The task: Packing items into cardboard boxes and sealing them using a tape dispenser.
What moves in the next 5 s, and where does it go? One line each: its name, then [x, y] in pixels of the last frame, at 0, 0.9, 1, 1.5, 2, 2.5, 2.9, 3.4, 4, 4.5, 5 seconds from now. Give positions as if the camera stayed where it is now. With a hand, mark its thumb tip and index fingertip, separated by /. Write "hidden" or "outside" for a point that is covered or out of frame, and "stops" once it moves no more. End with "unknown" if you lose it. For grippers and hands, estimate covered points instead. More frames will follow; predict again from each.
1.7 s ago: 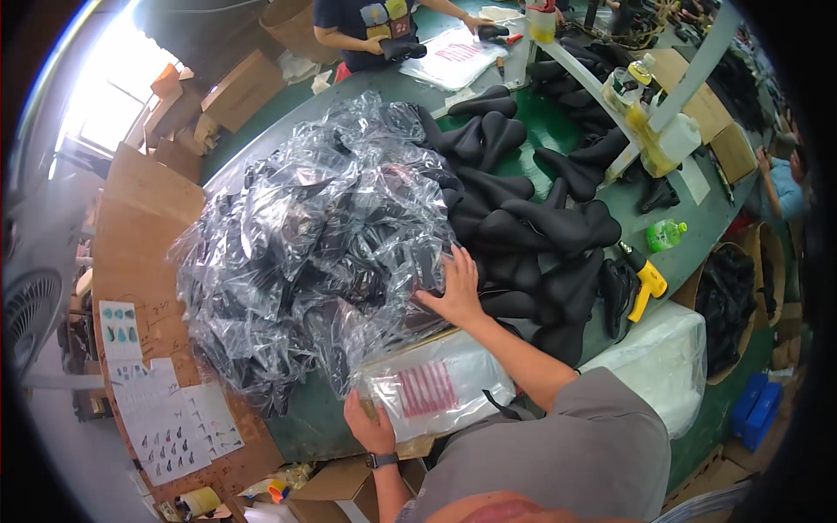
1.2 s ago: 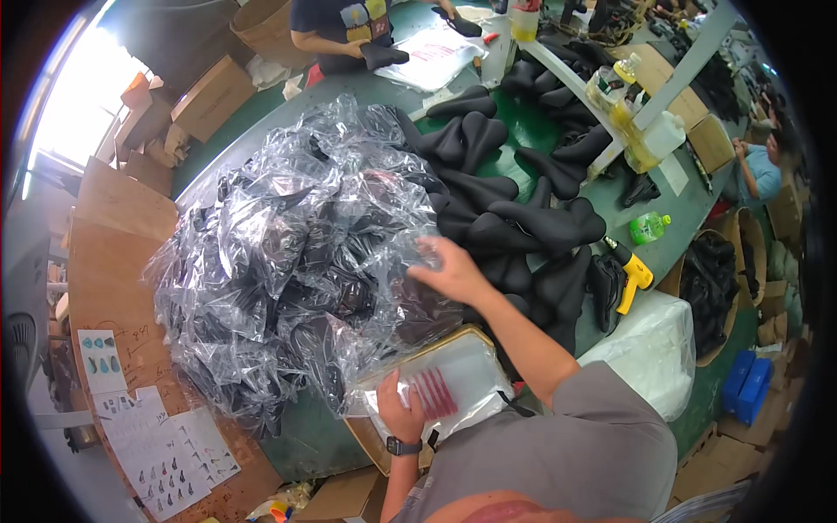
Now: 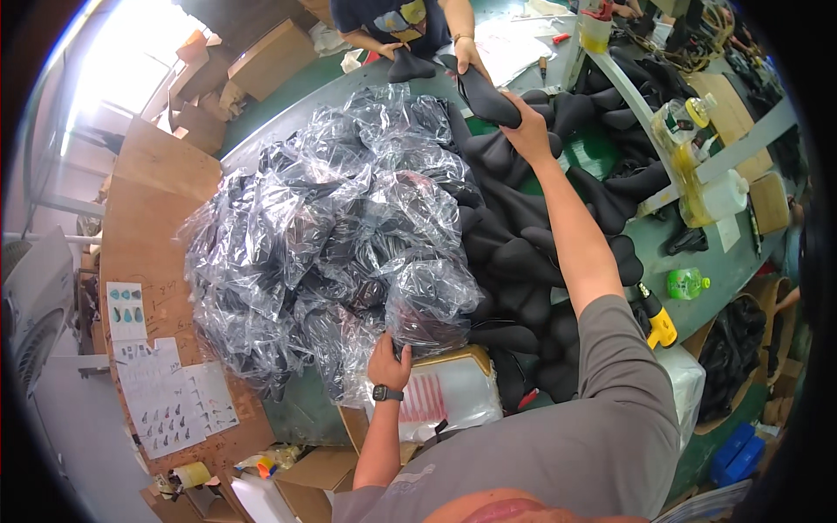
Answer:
black bicycle saddle: [487, 99] hidden hidden outside [429, 504] [523, 443] [540, 424] [492, 447] outside [296, 472] [300, 517]
clear plastic bag: [438, 396] [438, 396] [438, 396] [438, 396] [438, 396] [424, 396] [430, 384] [415, 388] [368, 462] [318, 448] [326, 501]
left hand: [408, 346]/[389, 330] [406, 495]/[367, 492] outside outside/[377, 519] [477, 475]/[442, 457] [479, 386]/[474, 388] [481, 388]/[473, 389] [439, 396]/[448, 391] [331, 500]/[328, 494] [340, 513]/[333, 492] [337, 519]/[336, 510]
right hand: [505, 122]/[509, 91] [519, 501]/[539, 510] outside outside [475, 468]/[483, 439] [561, 425]/[545, 400] [563, 416]/[567, 394] [518, 440]/[523, 414] outside/[360, 510] [354, 493]/[347, 465] [348, 313]/[356, 274]

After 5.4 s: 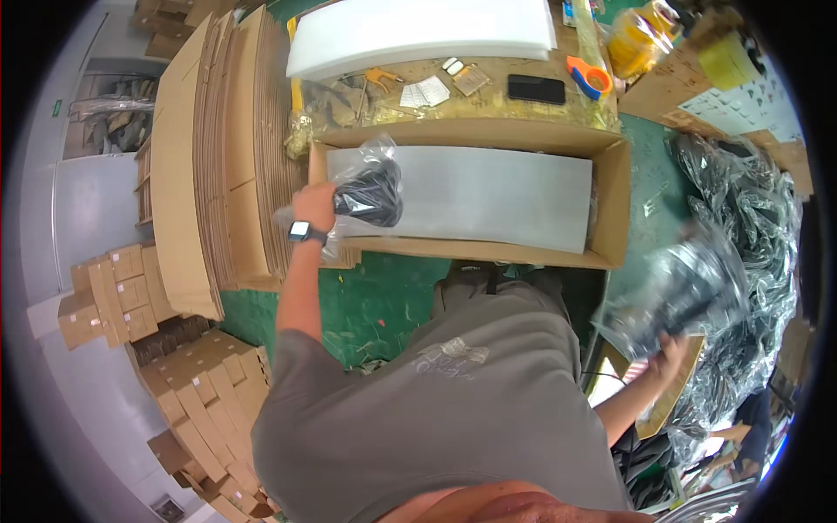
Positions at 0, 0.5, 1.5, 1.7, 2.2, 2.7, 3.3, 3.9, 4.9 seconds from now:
clear plastic bag: [356, 194] [373, 198] [367, 183] stops
bagged bicycle saddle: [680, 290] [414, 185] [404, 184] stops
bagged bicycle saddle: hidden hidden [711, 392] [705, 340] [590, 234] [432, 206] [440, 188] stops
bagged bicycle saddle: hidden hidden [727, 419] [726, 418] [732, 399] [483, 178] [471, 180] stops
bagged bicycle saddle: hidden hidden hidden hidden hidden hidden [733, 347] [717, 342] [512, 211]
left hand: [337, 200]/[337, 195] [373, 183]/[382, 181] [674, 404]/[682, 383] [680, 396]/[687, 374] [571, 287]/[570, 257] [455, 179]/[459, 172] [587, 239]/[600, 203] [704, 355]/[696, 361] [518, 193]/[521, 193]
right hand: [659, 337]/[669, 306] [417, 212]/[426, 200] [675, 440]/[686, 427] [707, 395]/[717, 390] [708, 437]/[708, 430] [508, 216]/[523, 199] [724, 348]/[725, 361] [695, 390]/[696, 380] [699, 321]/[694, 308]

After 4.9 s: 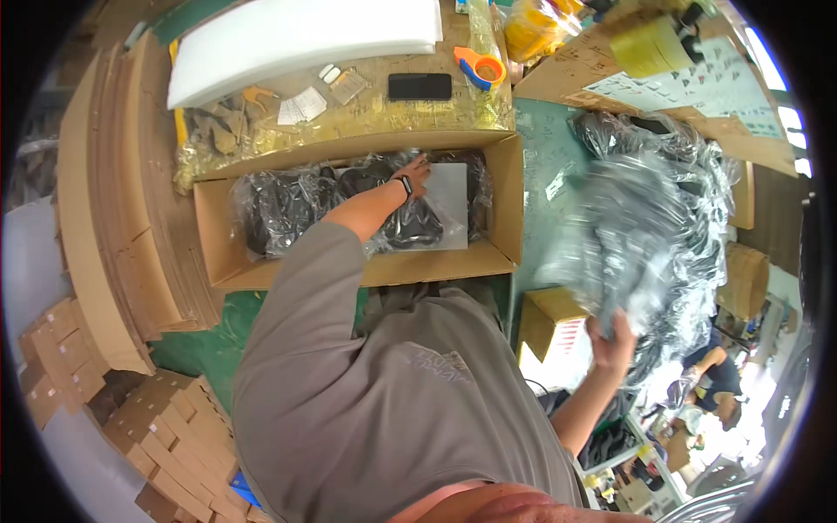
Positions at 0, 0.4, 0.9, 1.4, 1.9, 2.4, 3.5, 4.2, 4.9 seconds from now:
bagged bicycle saddle: [408, 212] [382, 197] [386, 208] [387, 198] [387, 198] [387, 198] [387, 198] hidden hidden
bagged bicycle saddle: [619, 242] [453, 192] [423, 189] [423, 189] [423, 189] [423, 189] [423, 189] hidden hidden
bagged bicycle saddle: hidden hidden hidden [643, 326] [596, 298] [464, 202] [393, 167] hidden hidden
long cardboard box: [360, 212] [360, 212] [360, 212] [360, 212] [360, 212] [360, 212] [341, 202] [361, 206] [337, 217]
orange and blue tape dispenser: [480, 68] [480, 68] [480, 68] [480, 68] [480, 68] [480, 68] [480, 68] [475, 59] [354, 221]
left hand: [412, 193]/[416, 192] [394, 214]/[359, 210] [358, 211]/[330, 193] [455, 194]/[437, 164] [559, 319]/[570, 272] [391, 251]/[385, 220] [301, 222]/[267, 189] [332, 213]/[329, 166] [340, 217]/[336, 162]
right hand: [614, 310]/[609, 295] [462, 224]/[466, 220] [455, 232]/[459, 217] [617, 343]/[631, 341] [645, 292]/[635, 268] [472, 180]/[493, 166] [400, 177]/[402, 144] [482, 82]/[488, 66] [356, 229]/[372, 219]

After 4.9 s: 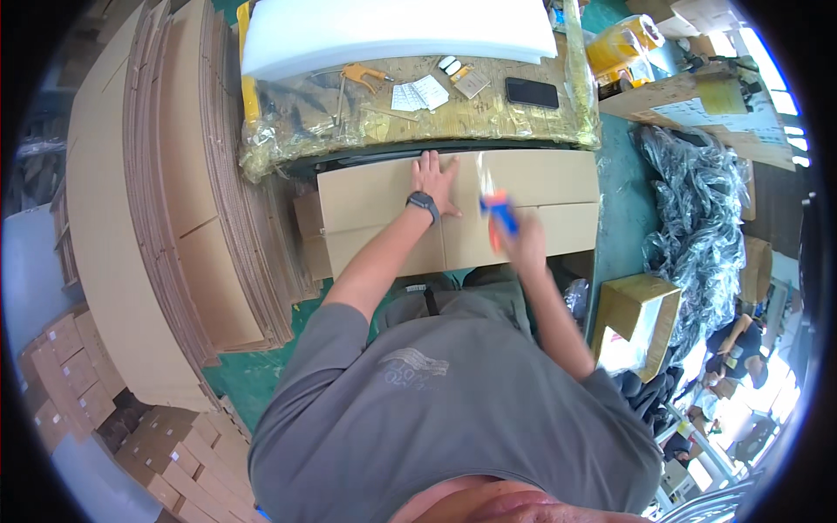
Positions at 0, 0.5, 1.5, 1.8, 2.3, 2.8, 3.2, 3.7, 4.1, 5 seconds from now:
long cardboard box: [458, 213] [433, 212] [444, 226] [463, 216] [456, 210] [444, 212] stops
orange and blue tape dispenser: [498, 217] [461, 261] [516, 236] [567, 233] [565, 238] [584, 92] stops
white sticker label: [416, 95] [416, 95] [416, 95] [416, 95] [416, 95] [429, 92] [428, 95] [594, 247] [649, 241] [571, 224]
yellow label backing paper: hidden hidden hidden hidden hidden hidden hidden hidden [640, 235] [570, 182]
left hand: [461, 214]/[460, 156] [423, 245]/[426, 238] [346, 192]/[317, 195] [525, 208]/[498, 190] [510, 198]/[484, 179] [446, 99]/[429, 105] [433, 112]/[430, 119] [578, 245]/[575, 232] [630, 249]/[625, 245] [557, 237]/[557, 229]
right hand: [499, 225]/[510, 216] [462, 285]/[467, 259] [525, 253]/[513, 231] [581, 250]/[573, 230] [562, 241]/[560, 229] [584, 118]/[584, 95] [553, 200]/[558, 181] [599, 251]/[598, 256] [637, 253]/[639, 259] [564, 192]/[566, 191]

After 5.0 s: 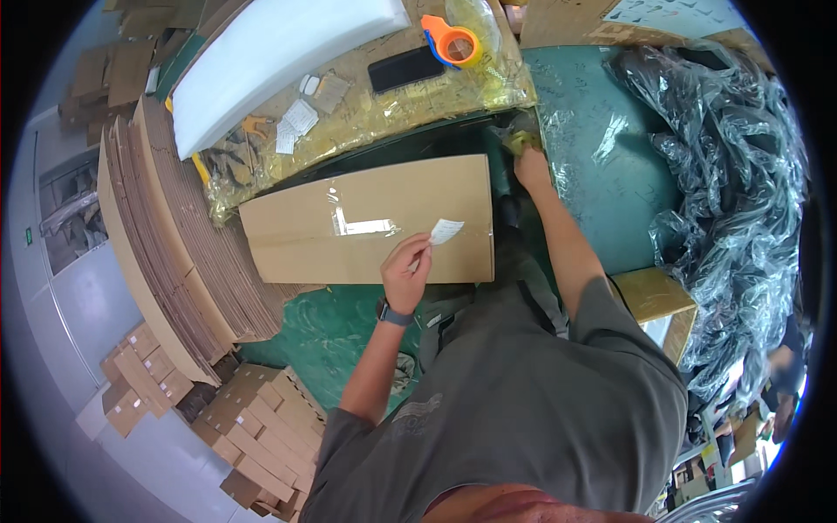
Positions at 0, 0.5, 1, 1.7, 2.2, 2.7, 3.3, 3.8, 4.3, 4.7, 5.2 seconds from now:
long cardboard box: [369, 222] [369, 223] [375, 224] [364, 340] [291, 376] [256, 422] [248, 484] [253, 485] [265, 489] stops
white sticker label: [446, 231] [496, 172] hidden hidden hidden hidden [264, 502] stops
left hand: [427, 251]/[426, 242] [446, 228]/[441, 205] [295, 241]/[270, 240] [287, 326]/[305, 327] [286, 395]/[299, 391] [249, 470]/[254, 471] [244, 491]/[246, 494] [263, 503]/[269, 505] [282, 509]/[280, 502] [278, 503]/[274, 497] [279, 502]/[277, 496]
right hand: [513, 159]/[521, 156] [500, 171]/[498, 174] [494, 159]/[490, 162] [438, 467]/[444, 385] [202, 427]/[200, 410] [222, 431]/[223, 428] [250, 483]/[241, 481] [252, 487]/[245, 486] [267, 491]/[257, 490] [269, 489]/[265, 486] [269, 488]/[264, 485]

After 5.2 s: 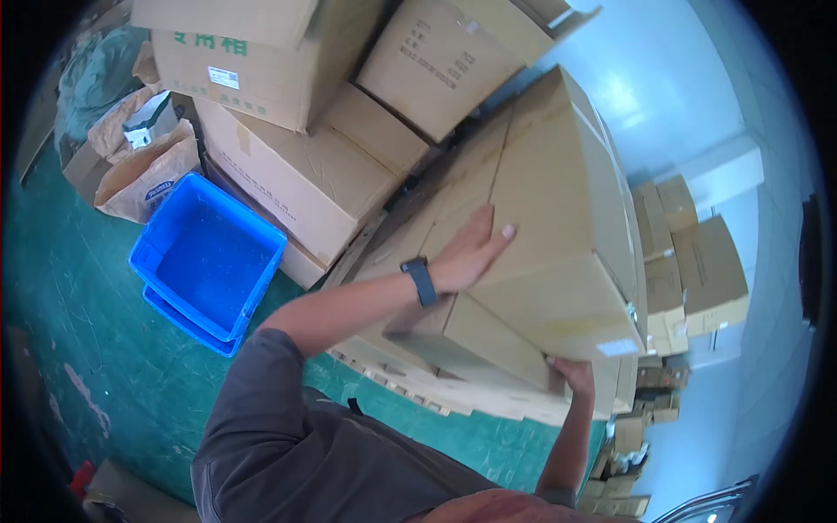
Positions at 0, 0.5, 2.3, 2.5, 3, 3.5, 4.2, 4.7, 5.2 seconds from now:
long cardboard box: [549, 235] [521, 233] hidden hidden hidden hidden hidden hidden hidden
left hand: [506, 228]/[487, 205] [285, 374]/[282, 371] outside outside outside outside outside outside outside
right hand: [548, 360]/[558, 338] [441, 507]/[456, 488] outside outside outside outside outside outside outside

